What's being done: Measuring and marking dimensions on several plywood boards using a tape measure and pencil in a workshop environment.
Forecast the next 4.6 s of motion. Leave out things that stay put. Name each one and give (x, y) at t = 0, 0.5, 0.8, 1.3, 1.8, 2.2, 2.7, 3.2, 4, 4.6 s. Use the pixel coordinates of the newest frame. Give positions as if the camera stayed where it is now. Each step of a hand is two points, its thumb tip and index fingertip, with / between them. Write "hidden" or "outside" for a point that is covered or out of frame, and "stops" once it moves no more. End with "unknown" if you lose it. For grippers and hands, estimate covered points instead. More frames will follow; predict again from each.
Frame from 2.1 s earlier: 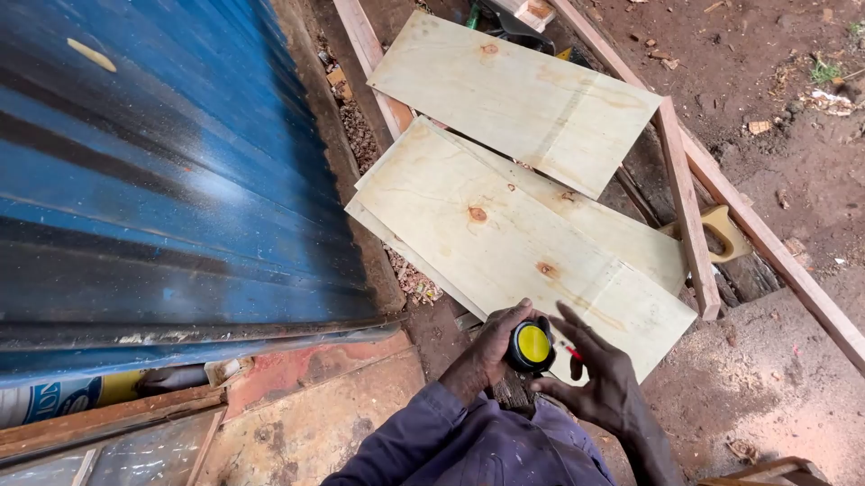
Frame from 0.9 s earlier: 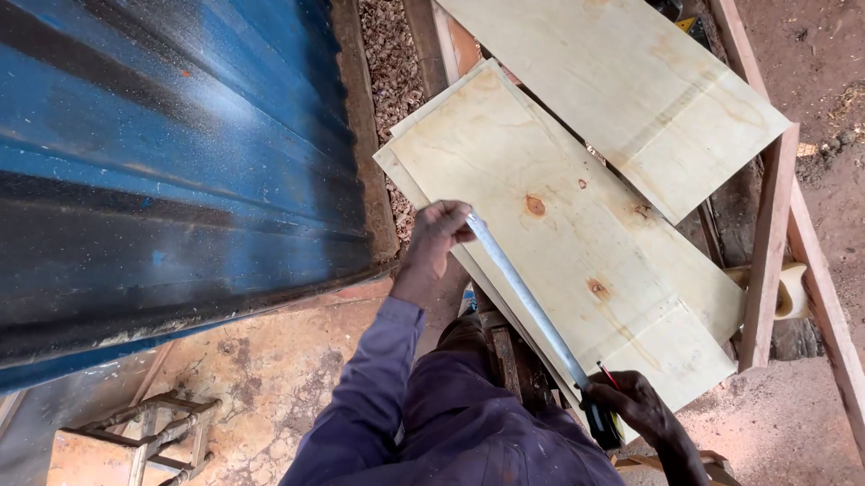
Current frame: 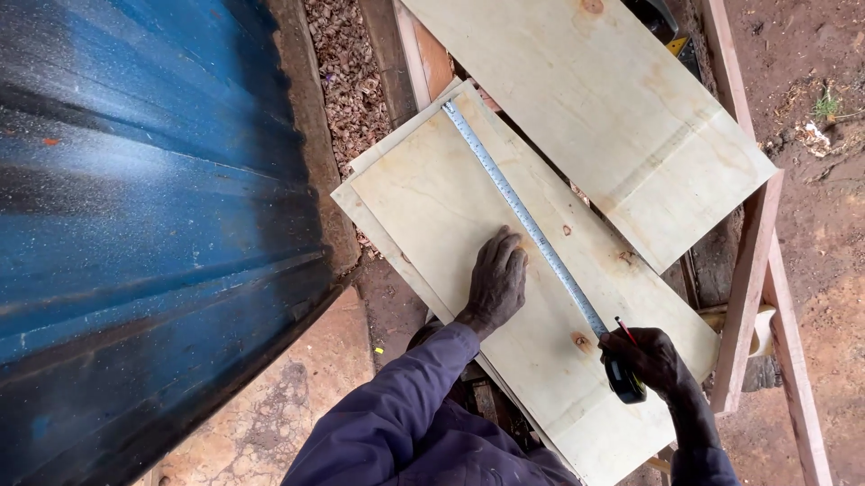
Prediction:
black and yellow tape measure: (623, 377) (683, 427) (731, 461) (720, 458) (726, 453) (715, 450) (712, 447) hidden hidden hidden
red pencil: (626, 332) (695, 385) (737, 421) (724, 420) (733, 416) (739, 421) outside (762, 460) (747, 446) (742, 445)
plywood board with two knots: (527, 290) (510, 280) (513, 270) (497, 273) (554, 299) (543, 296) stops
left hand: (524, 259)/(523, 260) (543, 262)/(539, 252) (578, 253)/(537, 213) (601, 276)/(567, 251) (709, 436)/(677, 449) (697, 409)/(684, 405) (697, 413)/(712, 429) (683, 418)/(683, 432) (673, 416)/(678, 430) (665, 413)/(672, 426)
right hand: (602, 337)/(604, 358) (667, 391)/(676, 413) (713, 425)/(721, 446) (706, 426)/(705, 436) (715, 425)/(720, 442) (715, 423)/(726, 449) outside/(806, 463) (750, 440)/(747, 433) (738, 433)/(732, 421) (732, 432)/(728, 420)

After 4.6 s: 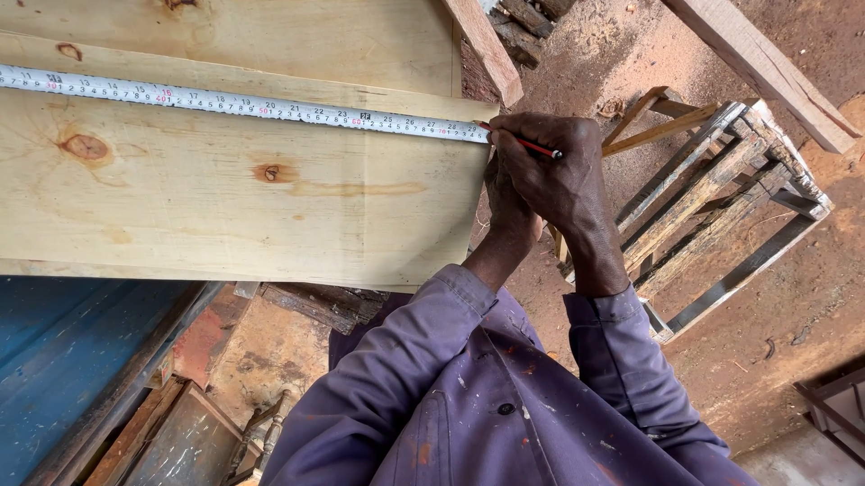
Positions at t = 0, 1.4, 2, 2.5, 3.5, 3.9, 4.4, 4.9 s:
black and yellow tape measure: hidden (426, 284) (443, 343) (446, 331) (463, 308) (477, 265) (469, 286) (458, 294)
red pencil: (523, 142) (460, 246) hidden hidden hidden (451, 276) (451, 303) (439, 310)
left hand: (505, 138)/(536, 139) (371, 275)/(403, 255) (406, 329)/(426, 331) (411, 308)/(409, 330) (418, 280)/(443, 290) (440, 258)/(466, 263) (426, 278)/(457, 289) (421, 280)/(454, 299)
right hand: (500, 136)/(487, 124) (442, 271)/(447, 237) (449, 262)/(453, 254) (429, 288)/(432, 275) (421, 292)/(419, 271) (438, 286)/(431, 274) (429, 305)/(423, 299) (421, 309)/(406, 305)

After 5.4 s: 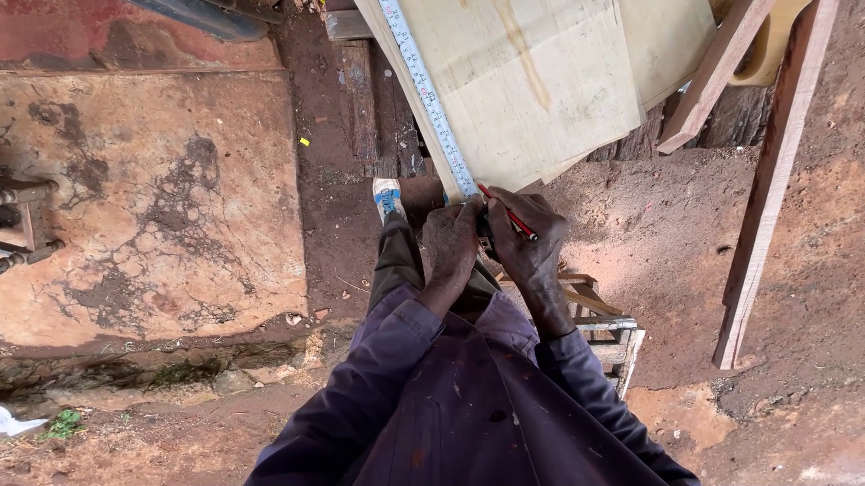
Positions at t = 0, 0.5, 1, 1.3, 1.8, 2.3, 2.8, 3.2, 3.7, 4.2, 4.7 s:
black and yellow tape measure: (485, 232) (486, 233) (483, 231) (485, 233) (487, 239) (487, 238) (489, 236) (488, 233) (488, 233) (484, 233) (493, 285)
red pencil: (508, 213) (508, 213) (507, 210) (510, 217) (513, 224) (512, 223) (519, 216) (517, 217) (512, 213) (509, 212) (627, 237)
left hand: (477, 198)/(484, 232) (482, 198)/(488, 229) (481, 198)/(487, 227) (478, 206)/(485, 234) (481, 206)/(488, 238) (477, 205)/(486, 232) (479, 203)/(485, 232) (477, 204)/(483, 239) (473, 204)/(482, 239) (477, 204)/(483, 233) (483, 231)/(489, 249)
right hand: (494, 201)/(490, 186) (496, 200)/(491, 185) (494, 196)/(488, 184) (497, 202)/(494, 190) (497, 208)/(494, 197) (495, 207)/(495, 193) (504, 200)/(502, 190) (501, 201)/(496, 191) (499, 199)/(493, 187) (495, 199)/(490, 188) (623, 216)/(610, 199)

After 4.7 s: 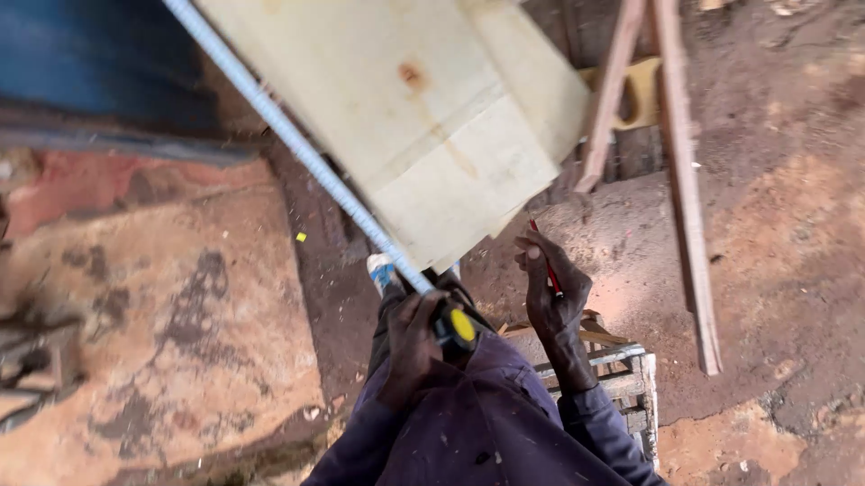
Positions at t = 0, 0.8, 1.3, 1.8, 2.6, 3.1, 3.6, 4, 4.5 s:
black and yellow tape measure: (457, 328) (373, 281) (337, 169) (460, 159) (459, 167) stops
red pencil: (546, 263) (472, 287) (434, 300) (399, 275) stops
short wooden batten: (611, 89) (621, 75) (508, 193) (495, 192) (501, 189) stops
left hand: (439, 282)/(447, 297) (376, 240)/(388, 246) (384, 154)/(378, 174) (493, 195)/(540, 144) (484, 195)/(541, 145) stops
right hand: (536, 247)/(526, 235) (594, 142)/(603, 156) (418, 276)/(416, 286) (389, 250)/(411, 255) (391, 255)/(412, 257) stops

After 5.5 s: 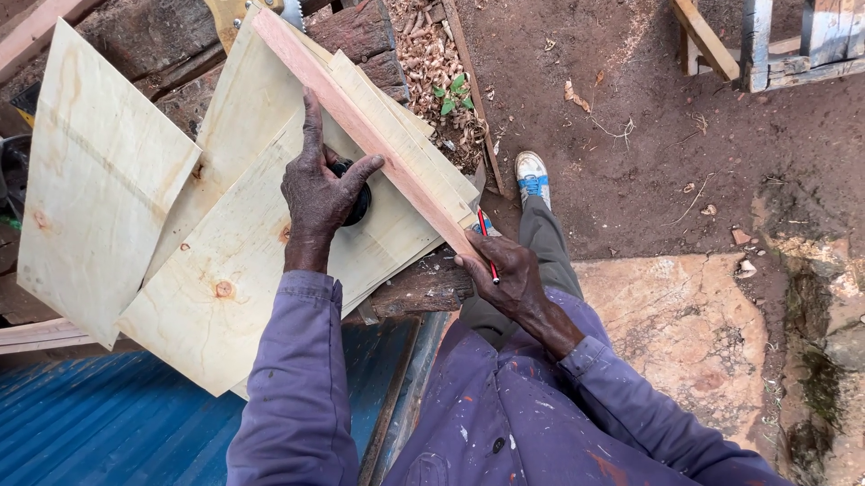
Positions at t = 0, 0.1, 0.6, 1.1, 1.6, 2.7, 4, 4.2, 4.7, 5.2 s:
black and yellow tape measure: (351, 194) (352, 196) (350, 195) (350, 195) (348, 194) (348, 194) (211, 245) (205, 225) (173, 235) (231, 337)
red pencil: (487, 243) (487, 244) (487, 245) (486, 245) (437, 156) (506, 250) hidden hidden (202, 123) (197, 172)
short wooden batten: (366, 136) (366, 138) (363, 134) (367, 138) (374, 147) (369, 140) (214, 64) (174, 30) (163, 41) (163, 41)
plywood board with one knot: (101, 182) (101, 182) (101, 182) (101, 182) (101, 182) (101, 182) (101, 182) (101, 182) (107, 198) (109, 290)
left hand: (379, 158)/(307, 93) (379, 157)/(307, 94) (382, 154)/(306, 94) (382, 155)/(306, 94) (379, 156)/(303, 95) (382, 156)/(306, 95) (159, 245)/(197, 232) (161, 223)/(189, 218) (118, 230)/(135, 215) (191, 314)/(225, 322)
right hand: (459, 258)/(465, 231) (460, 258)/(465, 231) (459, 259)/(467, 235) (458, 260)/(465, 235) (425, 152)/(417, 145) (499, 249)/(485, 250) (332, 145)/(355, 125) (308, 96)/(313, 66) (209, 163)/(214, 138) (189, 196)/(216, 197)

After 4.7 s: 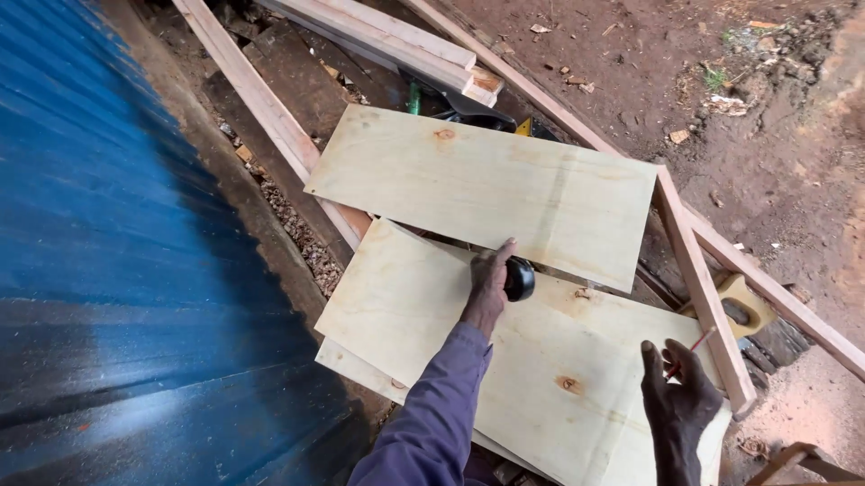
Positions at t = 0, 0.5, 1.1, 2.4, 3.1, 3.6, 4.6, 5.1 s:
black and yellow tape measure: (518, 279) (491, 387) outside outside outside outside outside outside
red pencil: (693, 348) (683, 370) outside hidden hidden hidden hidden hidden
plywood board with one knot: (484, 189) (436, 227) (521, 384) (541, 381) (541, 381) (541, 381) (508, 365) (498, 359)
left hand: (516, 243)/(513, 239) (499, 344)/(496, 371) outside outside outside (388, 421)/(408, 409) (404, 379)/(402, 386) (391, 373)/(390, 381)
right hand: (651, 345)/(667, 343) (665, 368)/(645, 368) outside outside outside outside (576, 469)/(582, 485) outside

